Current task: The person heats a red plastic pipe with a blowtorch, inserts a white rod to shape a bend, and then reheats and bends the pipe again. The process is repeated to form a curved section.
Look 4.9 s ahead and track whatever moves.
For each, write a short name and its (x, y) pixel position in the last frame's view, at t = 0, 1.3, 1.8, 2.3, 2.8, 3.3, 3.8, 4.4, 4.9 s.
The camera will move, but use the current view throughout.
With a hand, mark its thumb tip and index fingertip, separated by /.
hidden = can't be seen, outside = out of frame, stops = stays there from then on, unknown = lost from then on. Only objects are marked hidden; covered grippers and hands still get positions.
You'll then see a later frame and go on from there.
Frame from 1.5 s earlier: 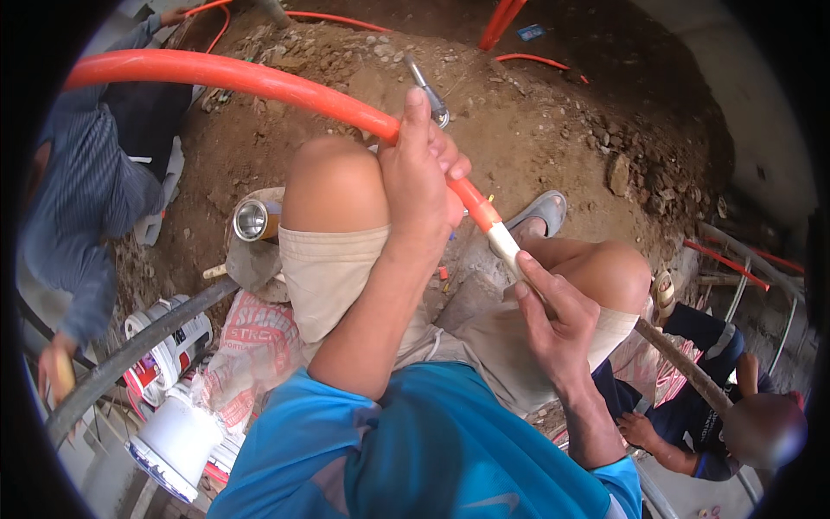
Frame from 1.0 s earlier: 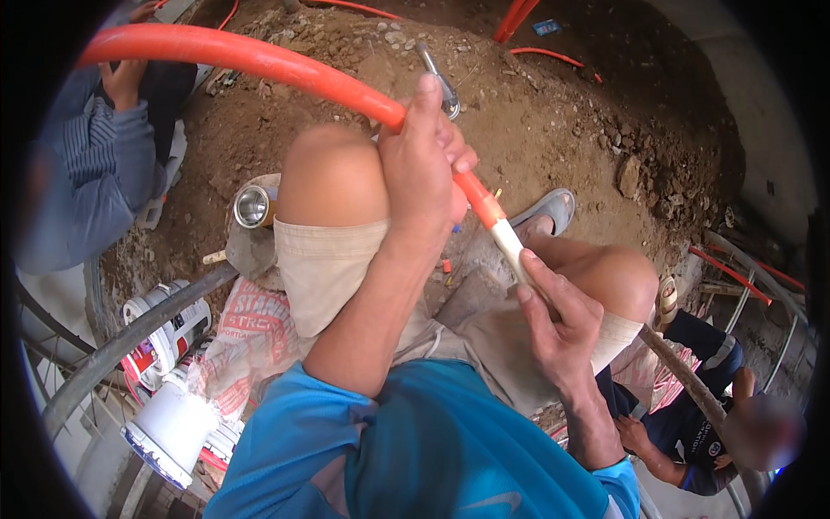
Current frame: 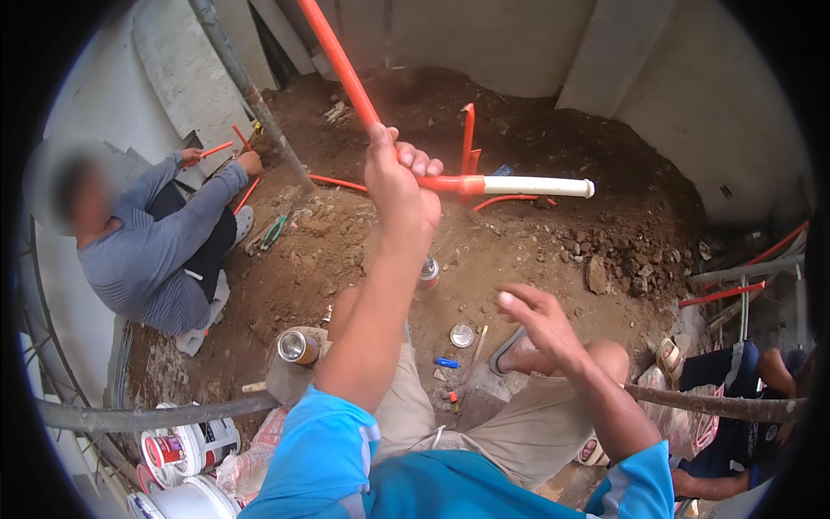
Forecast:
bent red plastic pipe with white rod end: (379, 140) (473, 229) (476, 237) (437, 214) (400, 184) (398, 190) (409, 177) (425, 251) (483, 315)
left hand: (368, 128)/(394, 133) (415, 170)/(441, 182) (424, 172)/(445, 185) (394, 139)/(425, 139) (357, 141)/(426, 142) (367, 141)/(430, 146) (379, 136)/(437, 141) (408, 198)/(407, 196) (456, 307)/(456, 309)
right hand: (513, 288)/(508, 279) (623, 207)/(565, 193) (613, 202)/(562, 211) (545, 214)/(522, 208) (571, 252)/(473, 287) (670, 462)/(545, 495) (508, 277)/(519, 238) (526, 293)/(518, 280) (540, 285)/(530, 274)

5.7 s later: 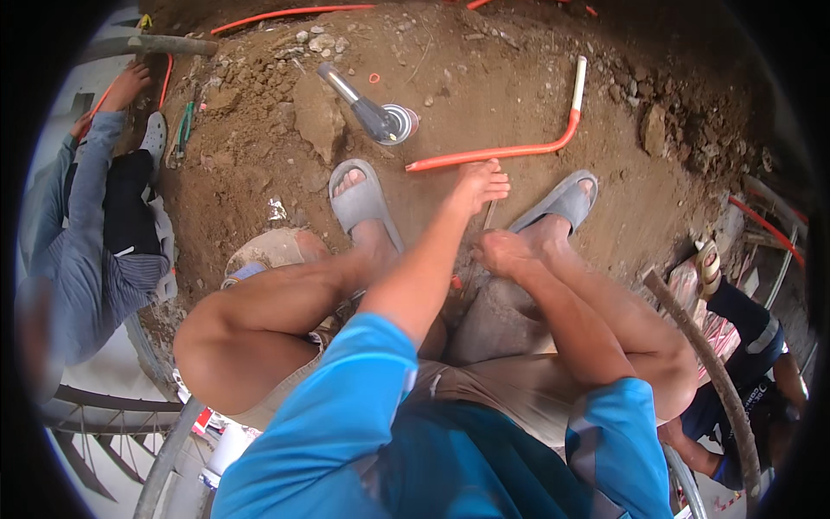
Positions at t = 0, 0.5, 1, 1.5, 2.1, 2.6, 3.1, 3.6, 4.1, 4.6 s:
blowtorch with red gas canister: (392, 123) (392, 123) (394, 125) (427, 96) outside outside outside outside outside outside
blue lighter: hidden hidden hidden (557, 145) (593, 467) (549, 437) (605, 403) (603, 376) (496, 449) (246, 494)
left hand: (492, 157)/(497, 164) (375, 168)/(356, 161) (426, 123)/(374, 108) (463, 112)/(413, 47) outside outside/(558, 513) outside outside outside unknown
right hand: (477, 254)/(481, 247) (433, 241)/(431, 233) (452, 246)/(450, 233) (535, 148)/(536, 135) (621, 481)/(619, 472) (483, 494)/(546, 482) (600, 474)/(614, 452) (594, 456)/(608, 426) outside outside

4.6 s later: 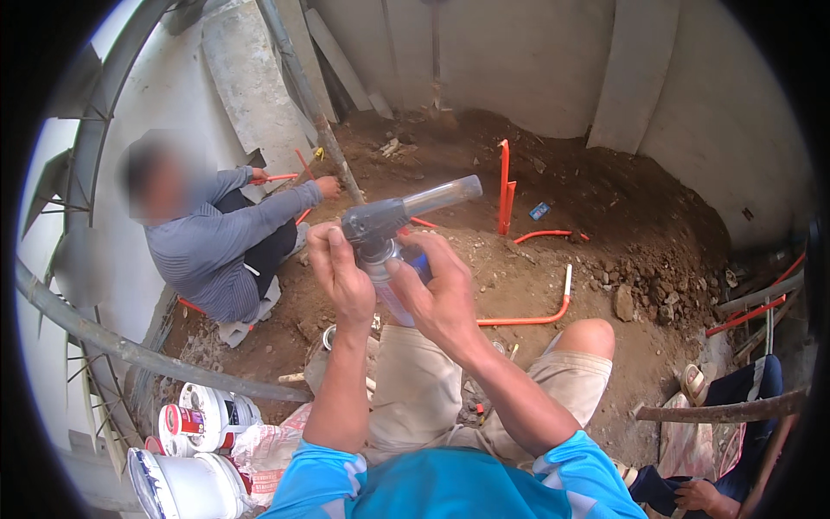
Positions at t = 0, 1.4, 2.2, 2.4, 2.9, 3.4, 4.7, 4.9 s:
blowtorch with red gas canister: (381, 259) (347, 258) (347, 257) (348, 258) (351, 258) (354, 256) (349, 268) (347, 260)
blue lighter: (419, 265) (460, 222) (453, 199) (449, 198) (443, 193) (438, 193) (406, 283) (403, 276)
left hand: (327, 234)/(347, 230) (292, 231)/(312, 229) (289, 230)/(311, 228) (293, 232)/(311, 228) (301, 235)/(301, 221) (303, 232)/(312, 228) (306, 248)/(295, 236) (299, 239)/(299, 230)
right hand: (392, 267)/(404, 241) (433, 224)/(439, 240) (431, 192)/(433, 222) (455, 158)/(436, 209) (444, 158)/(429, 197) (439, 160)/(425, 203) (375, 300)/(384, 271) (371, 307)/(381, 265)

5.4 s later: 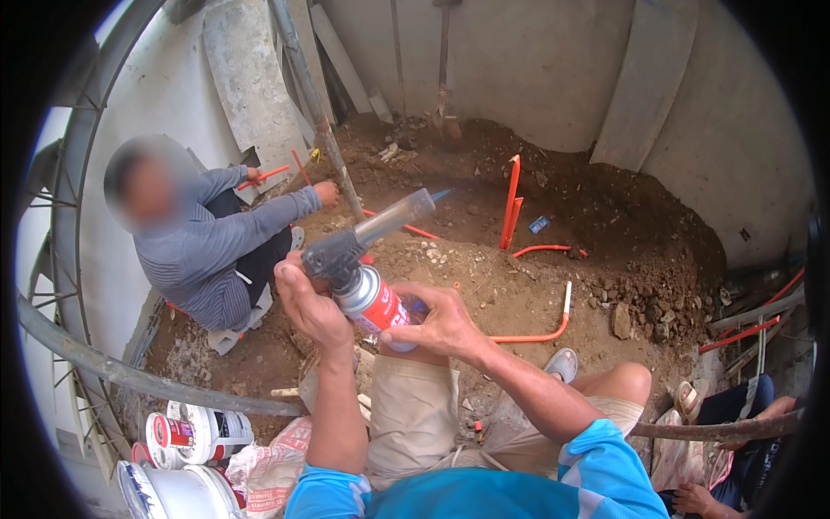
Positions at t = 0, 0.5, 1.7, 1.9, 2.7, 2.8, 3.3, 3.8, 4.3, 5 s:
blowtorch with red gas canister: (357, 287) (396, 231) (517, 249) (530, 257) (508, 278) stops
blue lighter: (415, 306) hidden (467, 363) stops
left hand: (293, 268)/(311, 253) (383, 218)/(377, 200) (524, 232)/(518, 224) (508, 229)/(515, 223) (475, 231)/(482, 241) (476, 230)/(484, 244) (475, 230)/(485, 248) (460, 248)/(477, 249) (465, 250)/(471, 256) (471, 251)/(475, 257)
right hand: (387, 337)/(391, 291) (477, 292)/(475, 301) (498, 296)/(516, 267) (513, 309)/(534, 271) (502, 338)/(523, 282) (503, 337)/(523, 282) (504, 338)/(522, 281) (506, 339)/(519, 283) stops

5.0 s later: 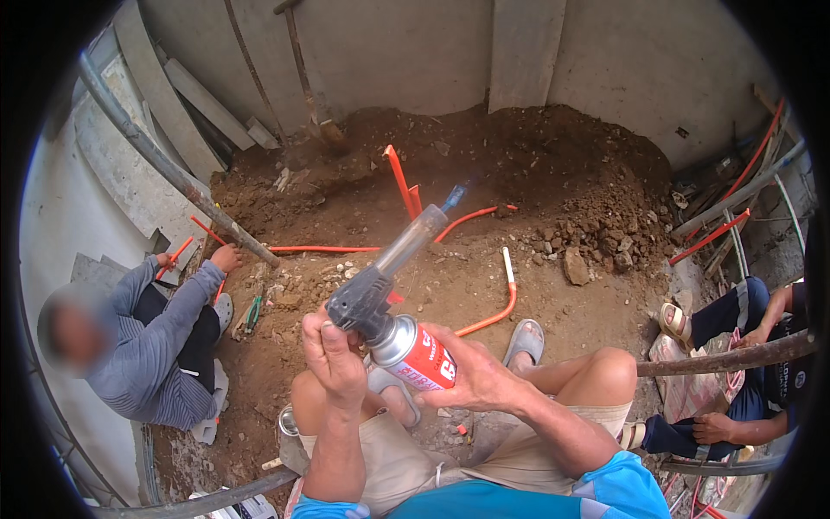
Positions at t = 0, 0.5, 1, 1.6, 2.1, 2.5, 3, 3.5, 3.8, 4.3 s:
bent red plastic pipe with white rod end: (482, 323) (482, 323) (482, 323) (482, 323) (513, 249) (491, 187) (345, 217) (391, 242) (414, 238) (409, 239)
blowtorch with red gas canister: (392, 337) (404, 342) (472, 325) (507, 314) (513, 319) (557, 329) (542, 362) (540, 315) (528, 307) (505, 302)
left hand: (327, 329)/(341, 326) (439, 386)/(423, 315) (505, 346)/(481, 317) (486, 337)/(482, 325) (495, 316)/(492, 308) (453, 221)/(454, 227) (368, 227)/(358, 204) (391, 278)/(385, 269) (406, 276)/(402, 260) (396, 272)/(391, 248)
right hand: (422, 398)/(419, 326) (445, 394)/(443, 336) (476, 345)/(501, 288) (499, 335)/(515, 284) (502, 340)/(515, 290) (523, 348)/(538, 295) (526, 372)/(519, 286) (528, 305)/(523, 252) (502, 310)/(511, 304) (488, 312)/(499, 303)

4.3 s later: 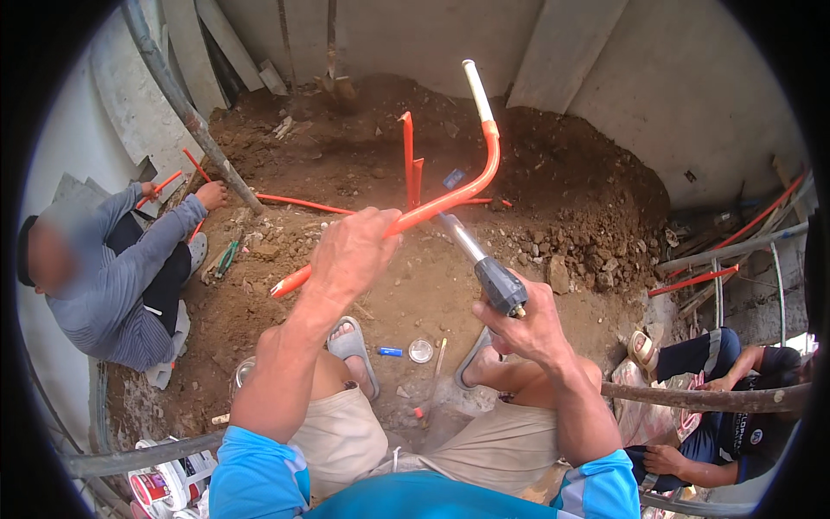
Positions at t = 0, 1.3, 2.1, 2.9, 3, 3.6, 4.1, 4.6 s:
bent red plastic pipe with white rod end: (438, 205) (436, 185) (445, 182) (439, 184) (440, 184) (430, 190) (438, 182) (439, 196)
blowtorch with red gas canister: (502, 293) (511, 276) (491, 288) (523, 267) (501, 277) (492, 277) (524, 263) (504, 278)
left hand: (395, 239)/(394, 214) (393, 223)/(388, 206) (395, 226)/(390, 209) (400, 239)/(397, 226) (400, 238)/(397, 226) (383, 235)/(379, 226) (388, 235)/(386, 234) (394, 240)/(392, 234)
right hand: (484, 300)/(495, 293) (481, 288)/(489, 263) (475, 290)/(485, 269) (490, 274)/(501, 270) (485, 282)/(494, 277) (477, 284)/(485, 272) (492, 272)/(499, 266) (482, 289)/(493, 283)

